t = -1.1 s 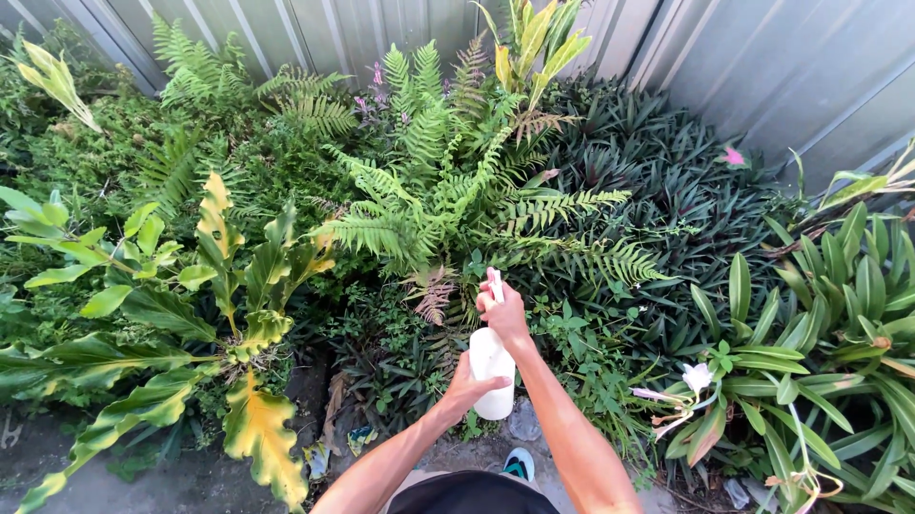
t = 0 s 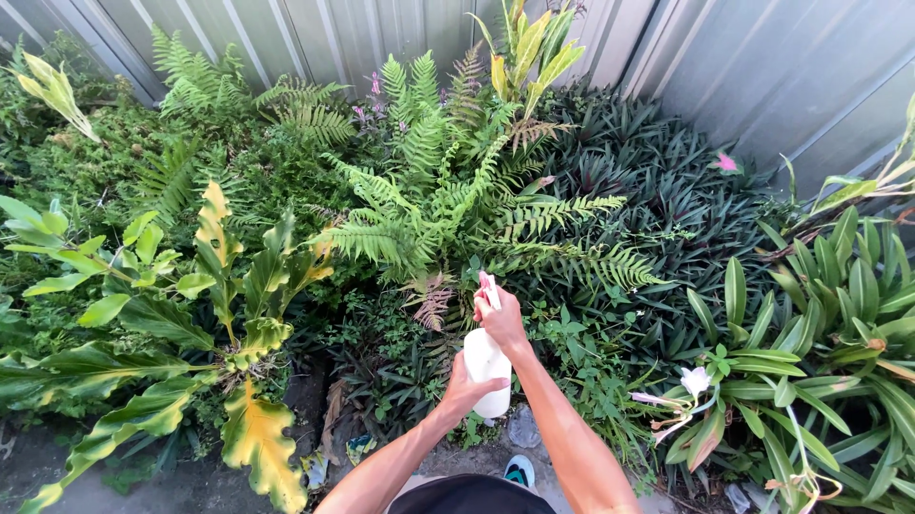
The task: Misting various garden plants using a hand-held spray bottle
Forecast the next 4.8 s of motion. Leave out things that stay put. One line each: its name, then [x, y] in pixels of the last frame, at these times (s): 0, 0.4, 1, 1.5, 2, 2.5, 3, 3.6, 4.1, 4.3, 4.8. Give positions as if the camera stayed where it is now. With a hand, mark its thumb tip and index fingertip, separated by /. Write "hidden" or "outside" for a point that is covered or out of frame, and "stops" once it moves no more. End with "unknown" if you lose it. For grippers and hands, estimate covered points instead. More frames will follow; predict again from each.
white spray bottle: [488, 357] [490, 359] [493, 358] [505, 361] [546, 366] [569, 379] [563, 351] [548, 333] [545, 339] stops
left hand: [504, 381]/[474, 350] [505, 382]/[474, 351] [510, 381]/[478, 350] [521, 387]/[491, 353] [560, 393]/[529, 360] [585, 403]/[549, 367] [585, 382]/[550, 341] [568, 362]/[536, 327] [562, 368]/[532, 334] stops
right hand: [478, 299]/[473, 302] [479, 301]/[474, 302] [485, 300]/[481, 304] [503, 303]/[498, 307] [544, 306]/[541, 303] [562, 319]/[557, 316] [556, 288]/[557, 280] [548, 271]/[545, 270] [545, 277]/[543, 278] stops

